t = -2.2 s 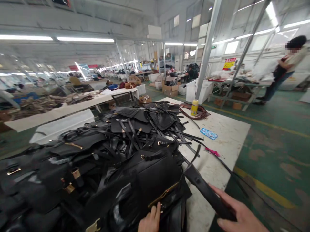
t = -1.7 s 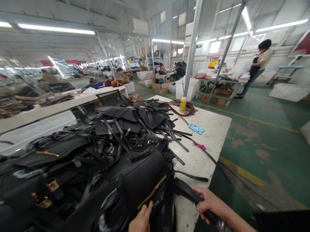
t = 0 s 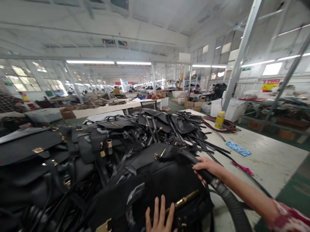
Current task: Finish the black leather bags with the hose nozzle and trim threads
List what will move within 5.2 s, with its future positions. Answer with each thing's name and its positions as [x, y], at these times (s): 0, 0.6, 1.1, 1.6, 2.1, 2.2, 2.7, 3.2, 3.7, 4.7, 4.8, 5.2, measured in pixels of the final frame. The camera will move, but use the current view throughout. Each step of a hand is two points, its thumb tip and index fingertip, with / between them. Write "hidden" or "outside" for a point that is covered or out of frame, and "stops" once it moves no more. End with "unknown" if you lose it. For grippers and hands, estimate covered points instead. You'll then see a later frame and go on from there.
black hose nozzle: [196, 164] [220, 177] [193, 163] [159, 209] [154, 211] [150, 204] outside outside [161, 205] outside outside outside
black leather bag with gold zipper: hidden [152, 209] [152, 207] [150, 215] [145, 229] [147, 229] [146, 190] [148, 192] [148, 196] [149, 198] [149, 198] [151, 201]
right hand: [194, 167]/[192, 164] [214, 179]/[209, 166] [187, 163]/[184, 158] [162, 229]/[150, 205] [157, 225]/[146, 204] [149, 219]/[141, 199] outside/[184, 222] outside/[171, 229] [160, 218]/[151, 194] outside outside outside/[161, 231]

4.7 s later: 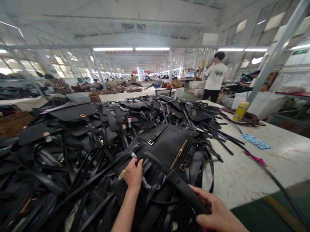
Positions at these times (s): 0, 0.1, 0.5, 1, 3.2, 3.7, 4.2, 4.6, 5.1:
black hose nozzle: [189, 194] [191, 191] [168, 184] [170, 188] hidden hidden [204, 198] [198, 181] [193, 194]
black leather bag with gold zipper: [157, 158] [158, 158] [159, 160] [160, 160] hidden [165, 157] [167, 160] stops
right hand: [203, 223]/[185, 187] [203, 219]/[187, 182] [175, 201]/[165, 174] [180, 209]/[169, 179] unknown

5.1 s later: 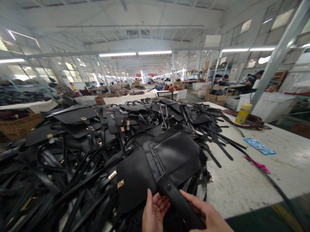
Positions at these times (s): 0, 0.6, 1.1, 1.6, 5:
black hose nozzle: [179, 202] [178, 194] [213, 189] [211, 170] [155, 178]
black leather bag with gold zipper: [159, 166] [158, 169] [153, 167] [154, 167] [146, 195]
left hand: [151, 191]/[165, 190] [165, 194]/[161, 196] [162, 185]/[159, 181] [163, 185]/[160, 186] [130, 189]/[130, 184]
right hand: outside/[176, 193] [192, 221]/[176, 187] [222, 214]/[210, 180] [212, 179]/[209, 163] [157, 190]/[152, 168]

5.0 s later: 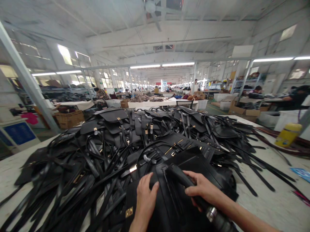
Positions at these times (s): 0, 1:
black hose nozzle: [184, 181] [170, 172]
black leather bag with gold zipper: [172, 197] [186, 175]
left hand: [158, 186]/[157, 182] [157, 164]/[156, 164]
right hand: [188, 193]/[180, 172] [170, 184]/[166, 167]

